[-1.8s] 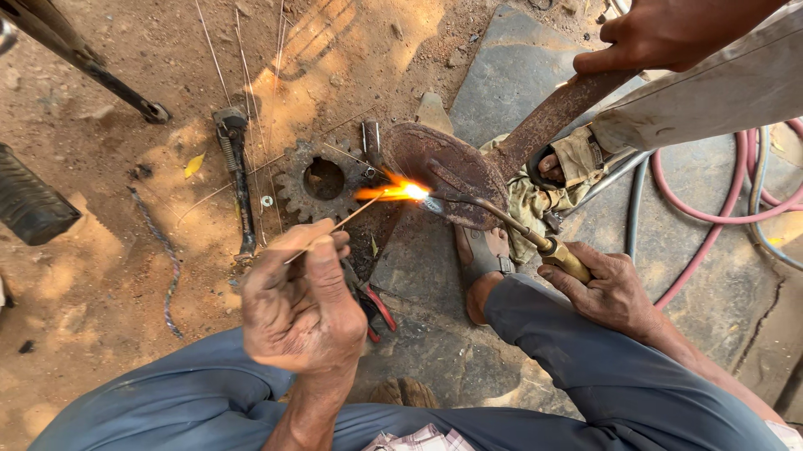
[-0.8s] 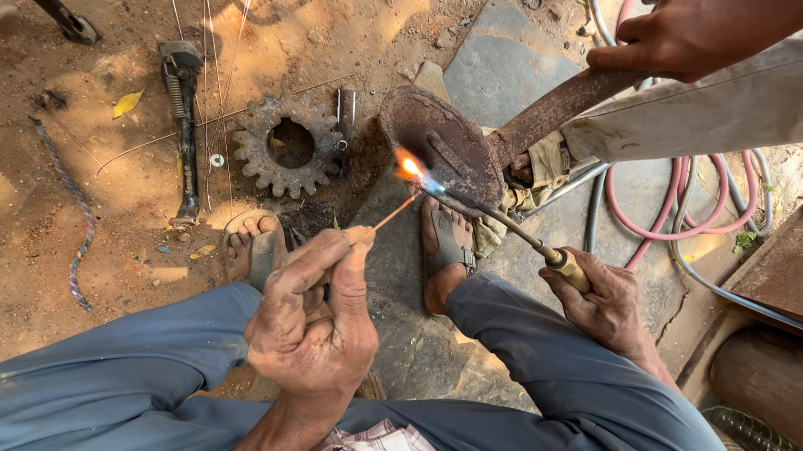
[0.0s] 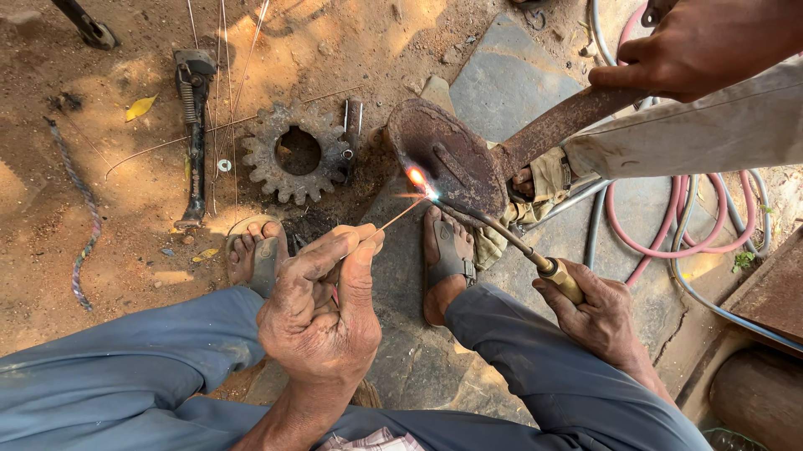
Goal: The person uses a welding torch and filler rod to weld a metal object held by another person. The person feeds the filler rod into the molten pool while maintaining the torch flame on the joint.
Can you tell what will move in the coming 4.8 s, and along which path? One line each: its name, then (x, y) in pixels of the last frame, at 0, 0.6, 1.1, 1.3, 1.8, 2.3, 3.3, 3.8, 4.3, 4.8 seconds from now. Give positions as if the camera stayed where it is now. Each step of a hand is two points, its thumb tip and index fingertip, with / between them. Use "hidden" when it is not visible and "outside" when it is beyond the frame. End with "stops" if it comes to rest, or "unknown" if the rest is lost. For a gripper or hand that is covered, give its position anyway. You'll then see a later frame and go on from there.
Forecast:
gas welding torch with brass handle: (538, 261) (539, 259) (540, 262) (540, 261) (541, 260) (542, 263) (543, 262) (542, 259) (542, 260) (574, 251)
thin filler rod: (386, 225) (390, 223) (392, 225) (391, 225) (391, 225) (392, 227) (384, 224) (380, 224) (375, 226) (370, 230)
left hand: (368, 255)/(348, 245) (368, 257)/(349, 243) (368, 258)/(351, 249) (367, 258)/(349, 248) (369, 256)/(350, 245) (367, 255)/(351, 247) (365, 257)/(344, 251) (358, 259)/(341, 248) (356, 255)/(337, 240) (340, 260)/(311, 238)
right hand: (538, 287)/(547, 262) (540, 289)/(548, 264) (540, 290)/(550, 264) (540, 290)/(549, 265) (541, 289)/(548, 265) (542, 291)/(550, 265) (543, 291)/(551, 265) (542, 290)/(550, 265) (540, 289)/(548, 264) (555, 280)/(565, 258)

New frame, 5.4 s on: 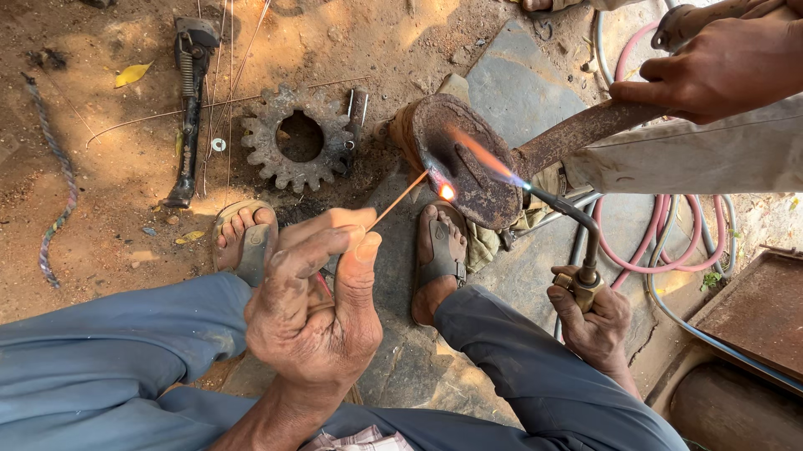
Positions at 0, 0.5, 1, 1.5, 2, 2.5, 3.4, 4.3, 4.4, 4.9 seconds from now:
gas welding torch with brass handle: (588, 264) (532, 255) (530, 251) (528, 252) (526, 251) (525, 250) (524, 245) (578, 254) (640, 245) (656, 265)
thin filler rod: (390, 208) (401, 201) (401, 202) (400, 205) (398, 205) (394, 204) (394, 197) (382, 184) (341, 173) (391, 225)
left hand: (372, 248)/(342, 236) (370, 234)/(346, 224) (370, 234)/(346, 224) (367, 237)/(344, 227) (370, 236)/(347, 225) (363, 237)/(342, 226) (367, 237)/(348, 226) (335, 239)/(305, 231) (297, 249)/(259, 244) (115, 409)/(75, 412)
right hand: (551, 289)/(558, 273) (523, 289)/(530, 278) (522, 285)/(527, 271) (522, 286)/(527, 272) (521, 287)/(527, 271) (520, 286)/(526, 271) (518, 280)/(525, 268) (556, 282)/(559, 273) (597, 283)/(600, 267) (616, 313)/(617, 305)

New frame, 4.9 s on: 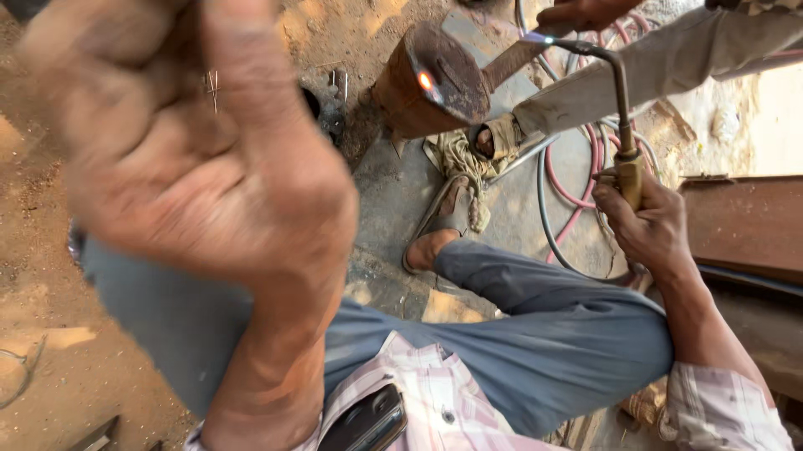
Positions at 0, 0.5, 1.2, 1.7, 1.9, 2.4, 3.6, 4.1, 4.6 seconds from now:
gas welding torch with brass handle: (626, 138) (568, 141) (538, 169) (533, 170) (534, 174) stops
thin filler rod: (419, 21) (480, 39) (470, 42) (452, 39) (457, 47) (456, 51) stops
left hand: (282, 51)/(255, 59) (434, 5)/(429, 7) (440, 41)/(435, 30) (429, 38)/(422, 47) (434, 45)/(428, 56) (432, 48)/(426, 61) (432, 53)/(427, 69) (434, 50)/(428, 70) (434, 48)/(429, 63)
right hand: (600, 188)/(600, 184) (563, 191)/(569, 185) (546, 215)/(557, 216) (543, 214)/(566, 225) (544, 214)/(556, 209) (548, 215)/(556, 194) stops

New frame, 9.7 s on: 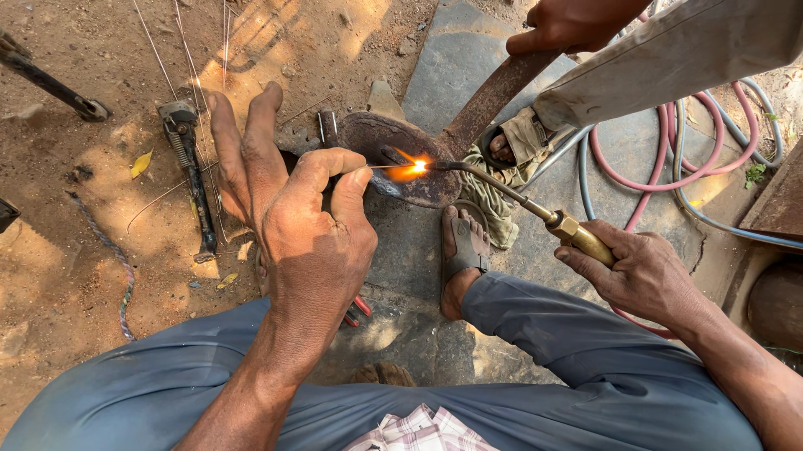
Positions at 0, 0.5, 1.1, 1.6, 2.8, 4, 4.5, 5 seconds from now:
gas welding torch with brass handle: (545, 214) (543, 214) (568, 195) (518, 214) stops
thin filler rod: (386, 167) (385, 167) (390, 163) (412, 164) (407, 158) (407, 160) stops
left hand: (361, 172)/(361, 175) (362, 173)/(362, 175) (364, 177)/(367, 180) (384, 187)/(387, 180) (390, 177)/(386, 175) (384, 176)/(381, 175) stops
right hand: (560, 258)/(573, 243) (559, 259)/(572, 243) (570, 235)/(577, 221) (525, 240)/(530, 216) stops

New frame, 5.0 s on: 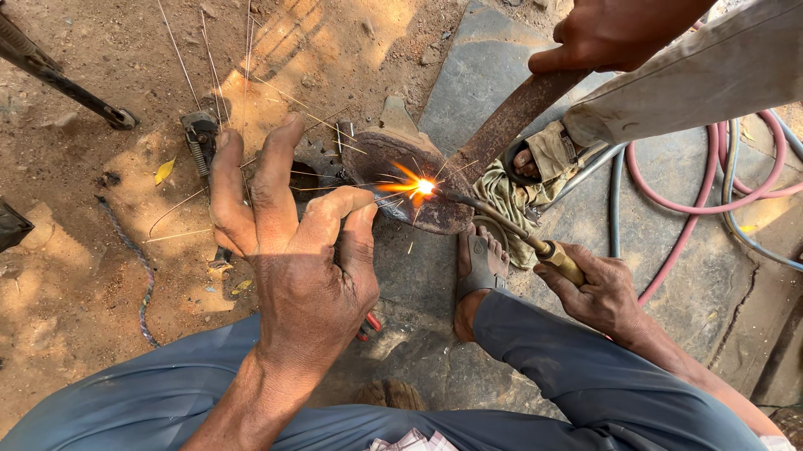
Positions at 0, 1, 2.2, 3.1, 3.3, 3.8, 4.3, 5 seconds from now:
gas welding torch with brass handle: (536, 244) (537, 244) (536, 240) (534, 239) (535, 238) (534, 236) (583, 218) (625, 230)
left hand: (370, 211)/(369, 208) (372, 208)/(368, 204) (375, 205)/(370, 202) (371, 202)/(367, 197) (373, 201)/(368, 198) (373, 202)/(371, 199) (258, 271)/(211, 202) (202, 236)/(197, 235)
right hand: (539, 272)/(546, 246) (539, 272)/(545, 248) (540, 270)/(545, 245) (539, 267)/(543, 243) (540, 268)/(545, 243) (540, 267)/(545, 242) (566, 258)/(578, 241) (588, 257)/(599, 246)

